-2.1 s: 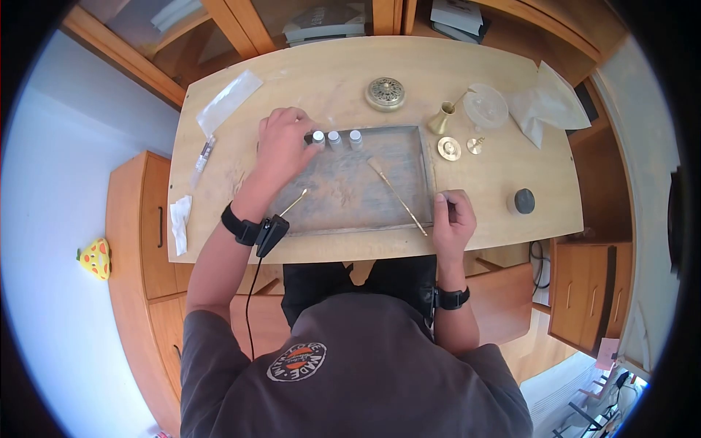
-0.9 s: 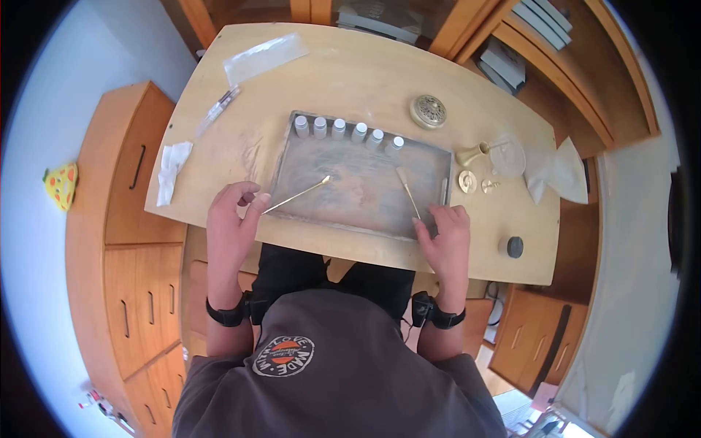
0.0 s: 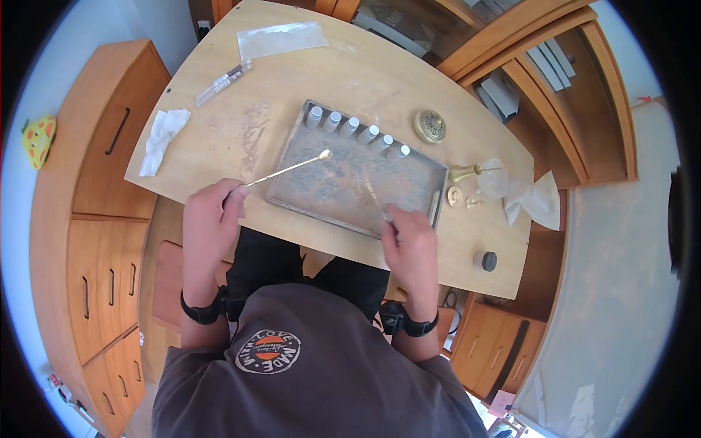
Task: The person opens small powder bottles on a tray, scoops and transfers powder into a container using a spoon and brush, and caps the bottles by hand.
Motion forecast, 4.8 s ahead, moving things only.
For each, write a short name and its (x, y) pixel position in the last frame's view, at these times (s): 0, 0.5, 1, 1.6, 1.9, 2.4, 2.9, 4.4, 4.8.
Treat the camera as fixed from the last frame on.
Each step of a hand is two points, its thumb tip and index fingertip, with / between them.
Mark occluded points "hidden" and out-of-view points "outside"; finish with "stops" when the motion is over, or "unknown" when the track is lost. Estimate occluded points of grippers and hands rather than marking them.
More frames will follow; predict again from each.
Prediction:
long brass spoon: (285, 171) (272, 163) (280, 164) (277, 168) (282, 166) (273, 171) (274, 174) (276, 178) (280, 177)
brass-handled brush: (379, 206) (331, 194) (349, 195) (366, 189) (369, 204) (369, 207) (375, 218) (399, 208) (433, 208)
right hand: (391, 224)/(391, 208) (345, 215)/(343, 215) (366, 225)/(360, 211) (374, 214)/(369, 204) (373, 225)/(367, 214) (380, 227)/(376, 223) (390, 231)/(384, 221) (421, 223)/(414, 215) (445, 227)/(441, 220)

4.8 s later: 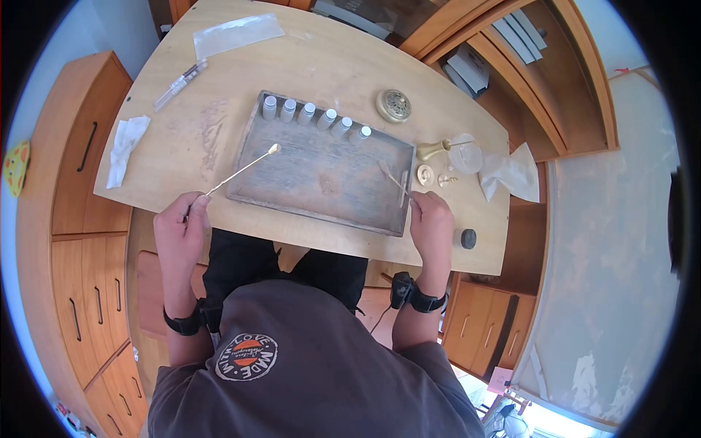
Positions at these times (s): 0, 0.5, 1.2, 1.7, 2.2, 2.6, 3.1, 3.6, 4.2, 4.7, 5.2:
long brass spoon: (240, 172) (238, 172) (241, 173) (243, 174) (245, 175) (241, 177) (238, 178) (245, 176) (258, 173) stops
brass-handled brush: (402, 188) (384, 186) (374, 187) (368, 206) (364, 175) (360, 185) (341, 182) (418, 175) (435, 198) (401, 209) (403, 209)
left hand: (201, 197)/(204, 201) (200, 197)/(203, 201) (202, 199)/(204, 202) (204, 198)/(206, 201) (206, 198)/(208, 202) (205, 200)/(206, 202) (201, 200)/(203, 204) (212, 195)/(210, 198) (222, 189)/(217, 192) (225, 192)/(219, 190) (227, 197)/(219, 194)
right hand: (416, 207)/(411, 200) (398, 208)/(396, 203) (392, 205)/(387, 197) (379, 220)/(380, 216) (378, 190)/(375, 184) (378, 197)/(376, 195) (361, 191)/(355, 184) (429, 197)/(429, 189) (433, 214)/(434, 207) (403, 229)/(404, 221) (407, 225)/(413, 215)

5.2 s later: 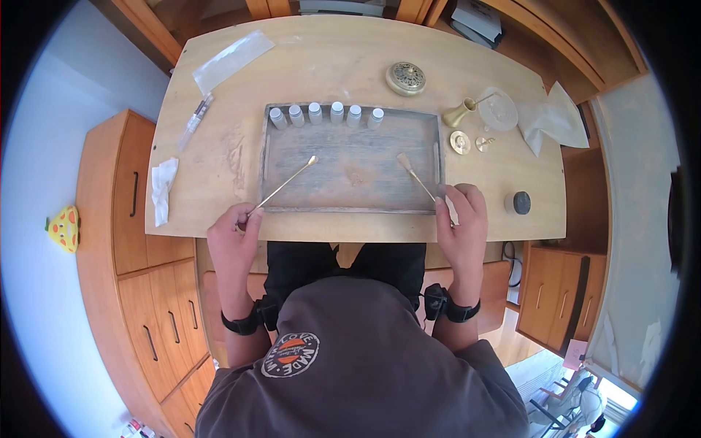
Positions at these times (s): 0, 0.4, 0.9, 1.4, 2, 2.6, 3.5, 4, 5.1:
long brass spoon: (284, 185) (271, 197) stops
brass-handled brush: (424, 187) (435, 196) (454, 212) (454, 212) (454, 212) (454, 212) (454, 212) (454, 212) (438, 189)
small glass powder bottle: (354, 115) (354, 115) (355, 115) (333, 169) (332, 184) (331, 184) (328, 185) (329, 170) (331, 163)
small silver bottle cap: (355, 109) (355, 109) (347, 132) (336, 162) (340, 177) (341, 178) (337, 177) (442, 145) (460, 172)
left hand: (258, 211)/(251, 210) (252, 218)/(239, 203) (239, 226)/(229, 215) (316, 195)/(302, 171) (337, 192)/(336, 173) (340, 193)/(337, 174) (333, 190)/(329, 170) (333, 180)/(325, 163) (335, 170)/(330, 153)
right hand: (442, 202)/(445, 189) (396, 169)/(395, 154) (355, 120)/(361, 108) (342, 163)/(361, 163) (340, 179)/(354, 173) (341, 185)/(351, 175) (340, 180)/(347, 170) (440, 157)/(445, 143) (433, 218)/(447, 190)

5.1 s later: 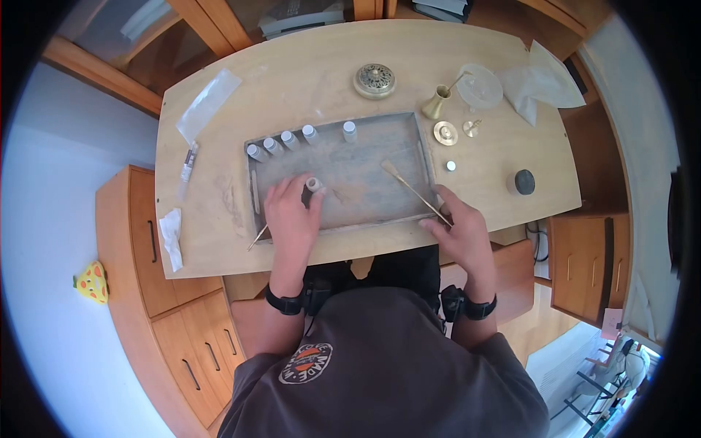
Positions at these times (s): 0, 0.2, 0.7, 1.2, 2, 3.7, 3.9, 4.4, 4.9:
long brass spoon: (262, 232) (262, 232) (262, 232) (271, 217) (287, 224) (303, 218) (305, 215) (281, 217) (273, 214)
brass-handled brush: (418, 195) (418, 196) (411, 185) (382, 175) (389, 172) hidden (394, 175) stops
left hand: (319, 193)/(310, 178) (321, 194)/(306, 175) (245, 222)/(223, 210) (254, 241)/(249, 244) (266, 241)/(264, 236) (281, 237)/(276, 233) (278, 236)/(275, 232) (250, 243)/(248, 237) (240, 242)/(239, 236)
right hand: (426, 221)/(437, 189) (432, 220)/(436, 198) (418, 185)/(420, 182) (415, 170)/(406, 168) (421, 165)/(412, 165) unknown

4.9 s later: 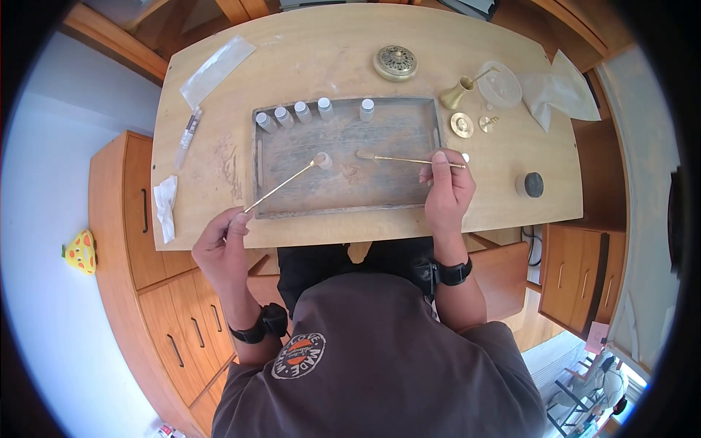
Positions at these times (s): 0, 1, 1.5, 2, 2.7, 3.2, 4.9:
long brass spoon: (279, 187) (280, 184) (281, 185) (276, 181) (301, 188) (315, 193) (285, 191)

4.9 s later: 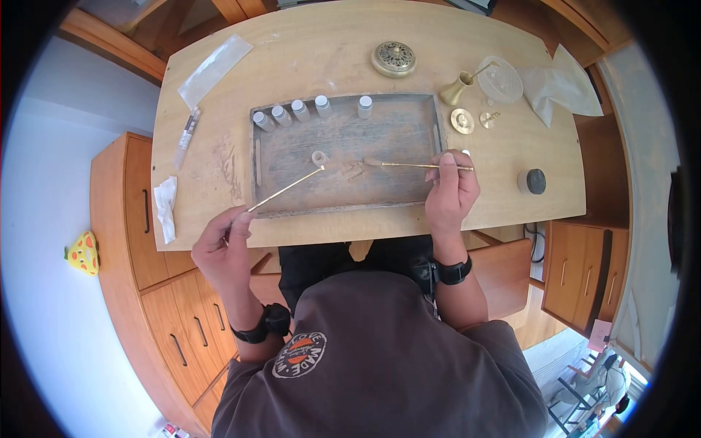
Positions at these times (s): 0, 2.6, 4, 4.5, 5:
long brass spoon: (283, 191) (283, 190) (297, 202) (290, 202) (290, 201)
left hand: (243, 214)/(240, 207) (240, 208)/(241, 204) (267, 218)/(260, 212) stops

